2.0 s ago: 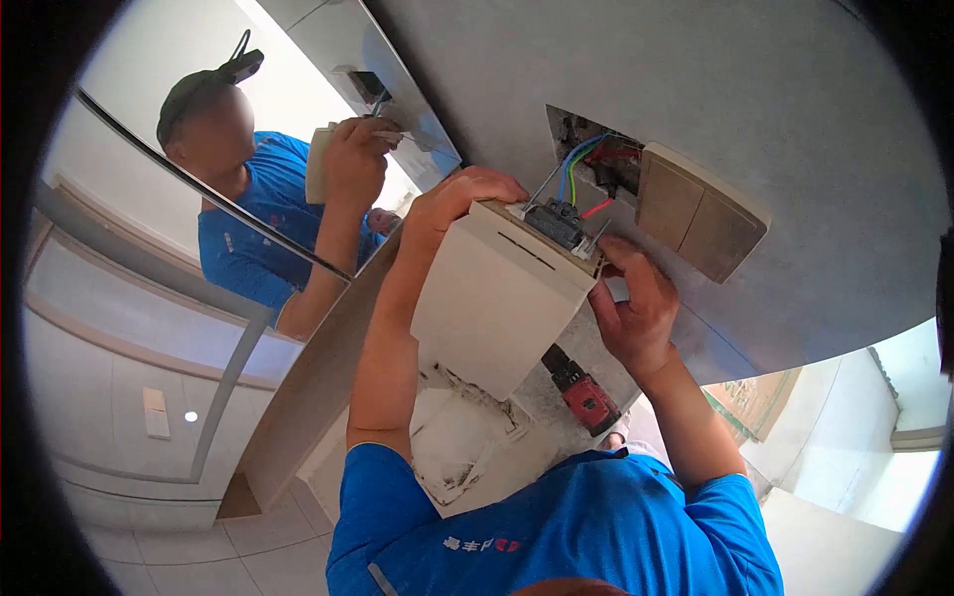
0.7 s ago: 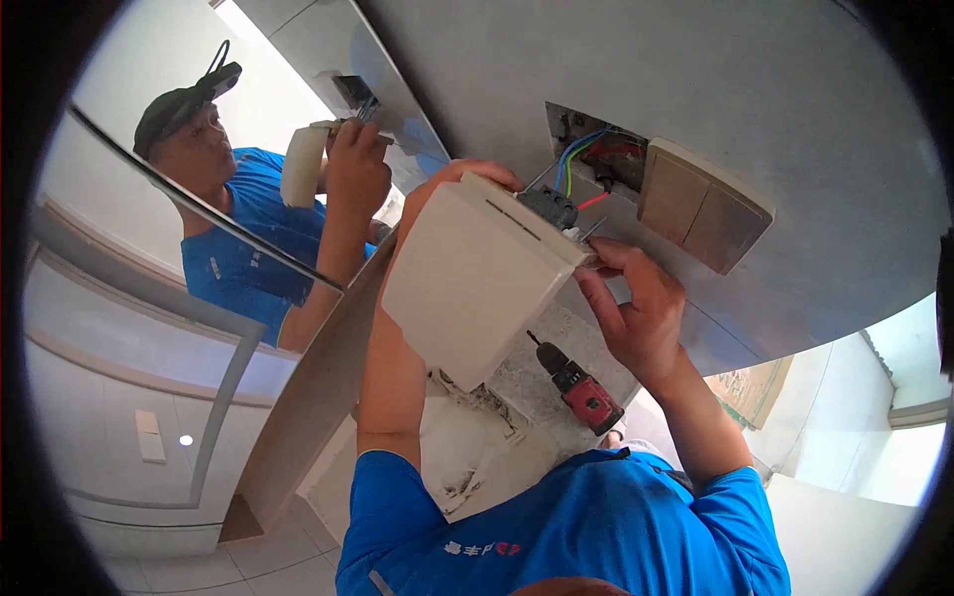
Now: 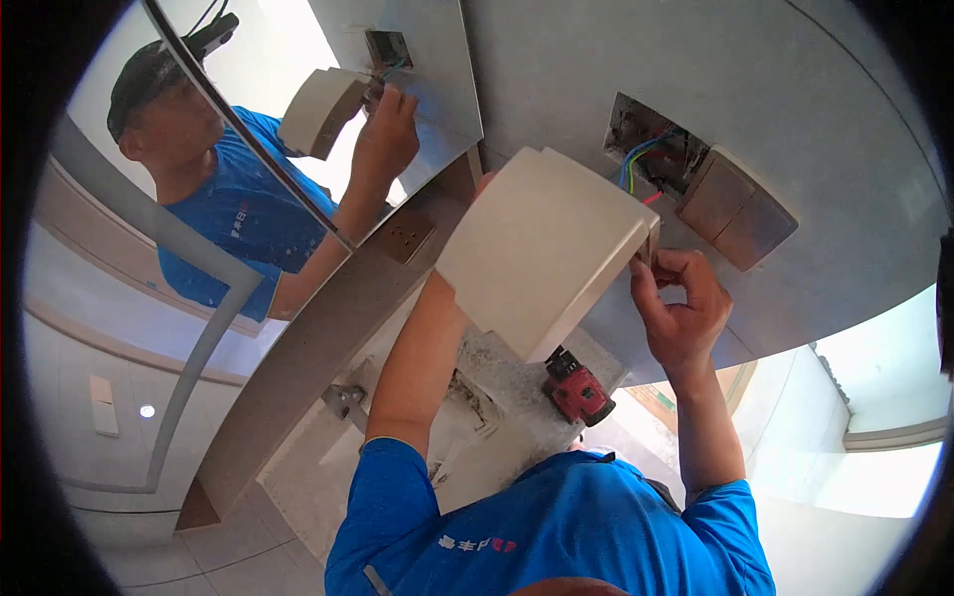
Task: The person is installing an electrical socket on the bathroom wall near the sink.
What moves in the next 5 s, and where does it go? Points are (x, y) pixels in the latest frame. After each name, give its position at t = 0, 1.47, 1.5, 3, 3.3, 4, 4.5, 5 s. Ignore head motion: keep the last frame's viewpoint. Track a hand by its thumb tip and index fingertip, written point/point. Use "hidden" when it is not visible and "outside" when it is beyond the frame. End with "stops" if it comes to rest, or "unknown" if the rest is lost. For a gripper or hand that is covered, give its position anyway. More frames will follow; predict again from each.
beige hinged socket splash cover: (546, 247) (546, 182) (545, 179) (666, 143) (682, 147) (683, 138) (655, 118) (677, 137)
white wired electrical socket: hidden (617, 215) (617, 213) (612, 181) (616, 175) (627, 173) (641, 171) (635, 177)
long metal screw: hidden hidden hidden (640, 196) (647, 197) (655, 196) (674, 196) hidden
left hand: (548, 193)/(556, 176) (544, 152)/(549, 128) (543, 152)/(547, 128) (546, 118)/(563, 118) (558, 114)/(566, 134) (561, 110)/(574, 140) (564, 129)/(585, 143) (563, 118)/(572, 144)
right hand: (633, 266)/(654, 267) (636, 246)/(656, 226) (636, 247)/(656, 227) (642, 210)/(667, 196) (647, 207)/(669, 190) (641, 213)/(676, 194) (664, 212)/(688, 190) (658, 218)/(687, 187)

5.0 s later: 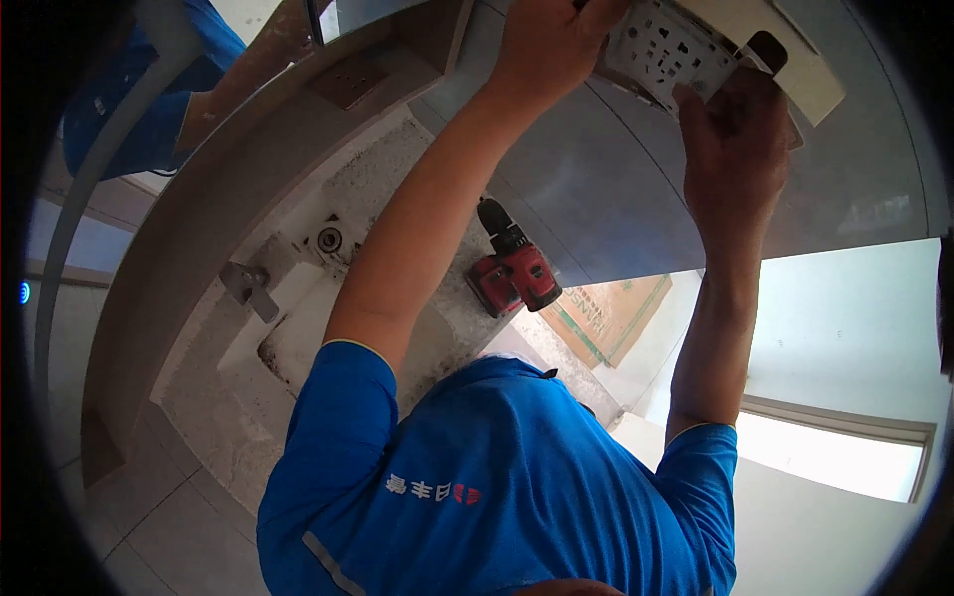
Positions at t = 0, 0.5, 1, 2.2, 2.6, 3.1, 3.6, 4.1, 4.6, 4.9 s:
beige hinged socket splash cover: (730, 37) (749, 65) (738, 48) (702, 26) (693, 11) (739, 30) (720, 10) outside (509, 163) (433, 208)
left hand: outside/(617, 5) outside/(623, 6) outside/(624, 14) (611, 21)/(619, 39) (609, 10)/(616, 41) outside/(639, 21) outside/(623, 23) (592, 44)/(606, 20) (501, 103)/(513, 82) (427, 227)/(445, 216)
right hand: (684, 95)/(723, 78) (671, 83)/(710, 82) (677, 84)/(717, 67) (662, 90)/(710, 69) (674, 110)/(704, 57) (707, 131)/(730, 105) (731, 118)/(721, 93) (684, 117)/(711, 94) (582, 198)/(604, 180) (521, 244)/(531, 229)

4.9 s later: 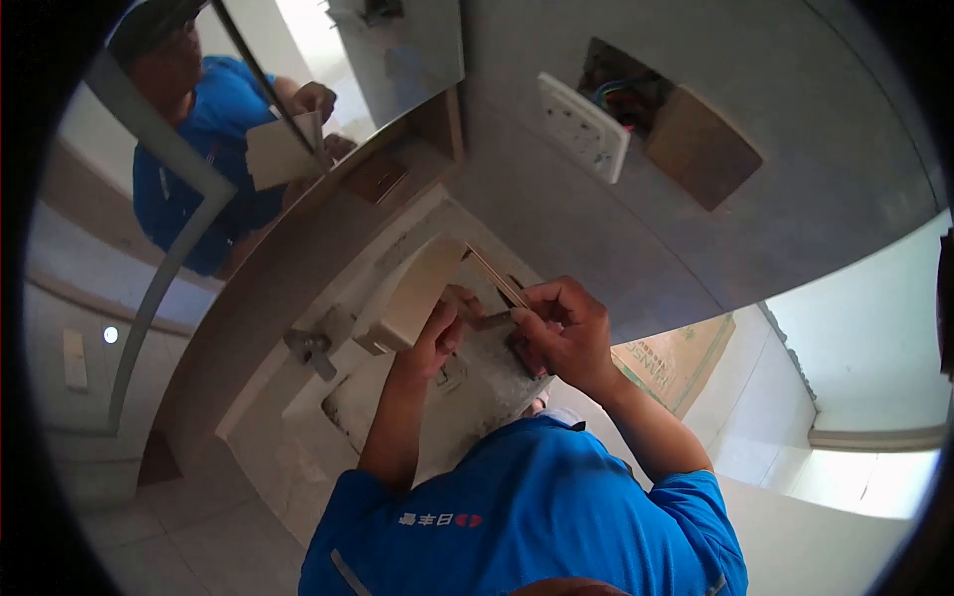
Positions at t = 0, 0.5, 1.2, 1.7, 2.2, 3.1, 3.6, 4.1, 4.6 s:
beige hinged socket splash cover: (432, 295) (444, 335) (373, 301) (339, 215) (331, 224) stops
left hand: (444, 306)/(460, 295) (397, 340)/(411, 340) (330, 309)/(350, 316) (303, 214)/(305, 235) (301, 223)/(300, 229) (535, 124)/(526, 95) (540, 128)/(539, 118) (553, 126)/(550, 120) (551, 133)/(541, 109)
right hand: (520, 317)/(528, 303) (498, 290)/(467, 283) (392, 285)/(407, 241) (497, 273)/(493, 239) (558, 265)/(551, 245) (595, 196)/(594, 166) (606, 182)/(600, 162) (605, 176)/(602, 164) (604, 181)/(607, 167)

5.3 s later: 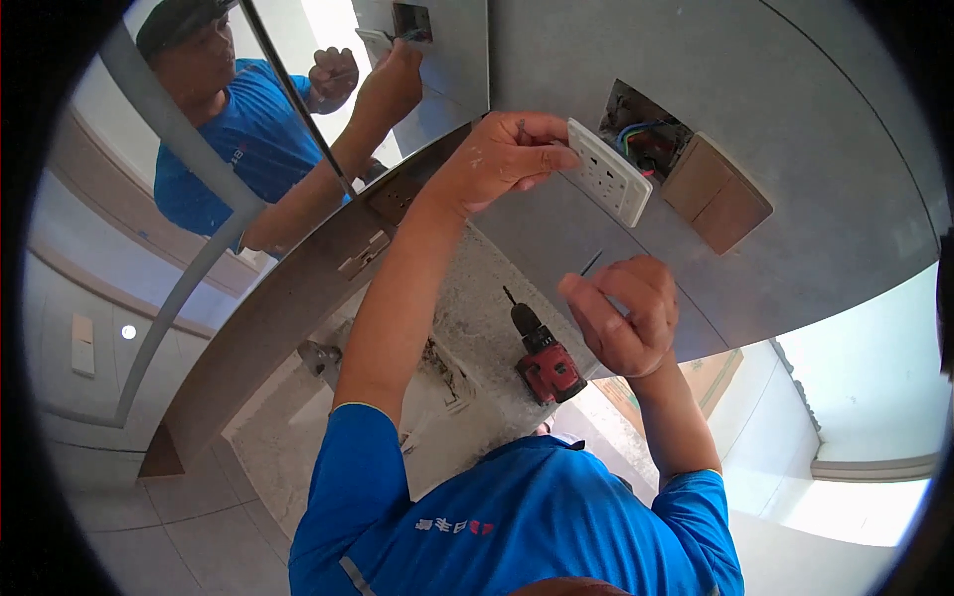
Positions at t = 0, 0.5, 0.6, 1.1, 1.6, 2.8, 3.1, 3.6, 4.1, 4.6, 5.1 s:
long metal screw: (590, 264) (593, 274) (594, 274) (596, 275) (596, 282) (523, 281) (445, 269) (414, 241) hidden hidden hidden
long metal screw: (588, 149) (601, 136) (585, 137) (507, 150) (488, 161) (506, 292) (446, 279) (416, 244) hidden hidden hidden
left hand: (574, 156)/(586, 146) (575, 166)/(584, 148) (576, 171)/(581, 151) (568, 161)/(565, 138) (556, 162)/(552, 154) (504, 304)/(508, 294) (453, 299)/(449, 288) (419, 270)/(413, 254) (448, 324)/(448, 313) (505, 326)/(483, 281) (639, 209)/(552, 111)
right hand: (577, 308)/(574, 284) (577, 306)/(582, 292) (579, 309)/(582, 290) (579, 303)/(585, 292) (581, 307)/(589, 297) (543, 309)/(537, 298) (469, 298)/(453, 282) (434, 251)/(419, 240) (460, 184)/(452, 174) (596, 312)/(591, 295) (749, 326)/(754, 309)

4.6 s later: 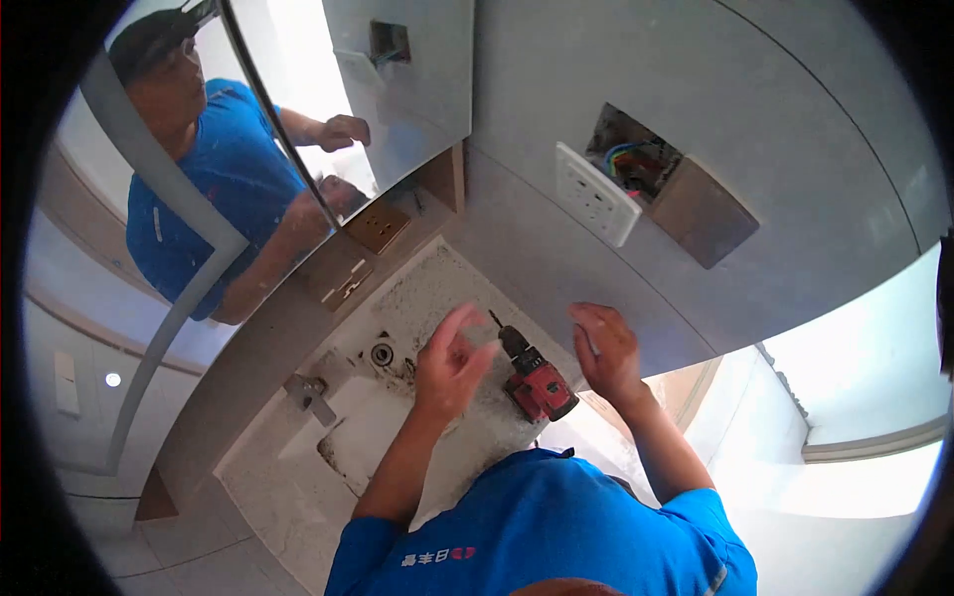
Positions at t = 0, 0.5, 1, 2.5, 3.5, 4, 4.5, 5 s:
white wired electrical socket: (596, 195) (578, 187) (601, 213) (613, 200) stops
left hand: (492, 350)/(466, 307) (620, 227)/(531, 135) (605, 259)/(568, 157) (608, 120)/(617, 136) (629, 169)/(645, 163) (621, 128)/(638, 145) (621, 120)/(661, 138) (602, 115)/(640, 157)
right hand: (580, 328)/(575, 312) (732, 328)/(736, 312) (744, 308)/(738, 296) (798, 300)/(799, 295) (824, 324)/(824, 301) (831, 327)/(826, 296) (834, 323)/(836, 302) (841, 308)/(847, 290)

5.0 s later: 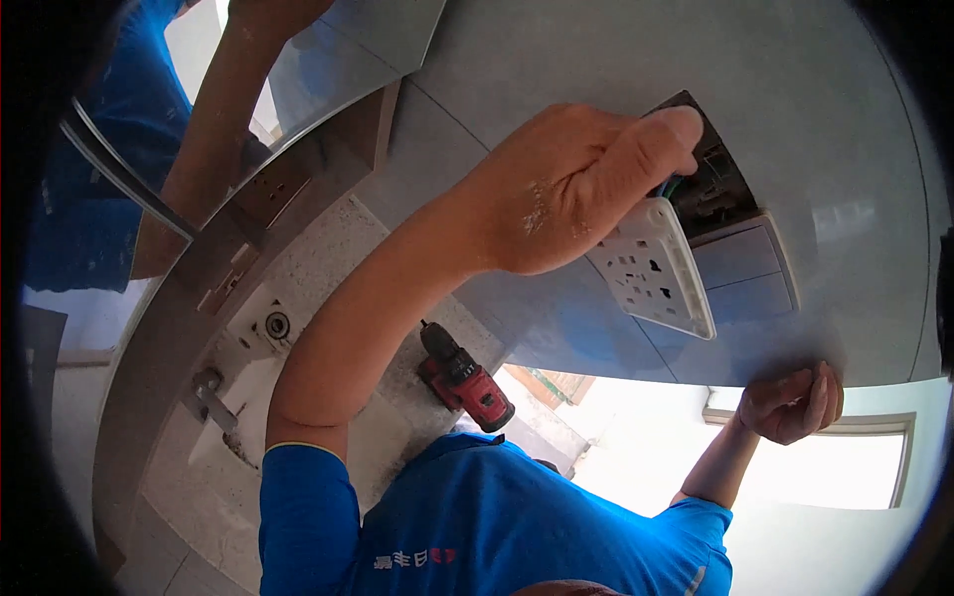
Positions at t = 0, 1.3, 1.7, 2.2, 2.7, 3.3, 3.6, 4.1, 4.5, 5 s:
white wired electrical socket: (653, 271) (653, 271) (653, 271) (588, 252) (576, 246) (590, 239) (597, 261) (605, 258) (630, 262) (620, 260)
left hand: (685, 147)/(665, 179) (346, 378)/(367, 366) (637, 348)/(593, 178) (585, 273)/(605, 181) (573, 268)/(631, 240) (625, 277)/(575, 164) (630, 284)/(599, 204) (647, 312)/(551, 161) (661, 303)/(591, 194) (654, 310)/(580, 176)
right hand: (807, 384)/(820, 376) (545, 401)/(560, 372) (463, 404)/(490, 347) (437, 392)/(436, 357) (435, 386)/(431, 364) (439, 387)/(435, 363) (442, 388)/(438, 363) (443, 383)/(440, 361) (448, 384)/(444, 366) (450, 378)/(446, 356)

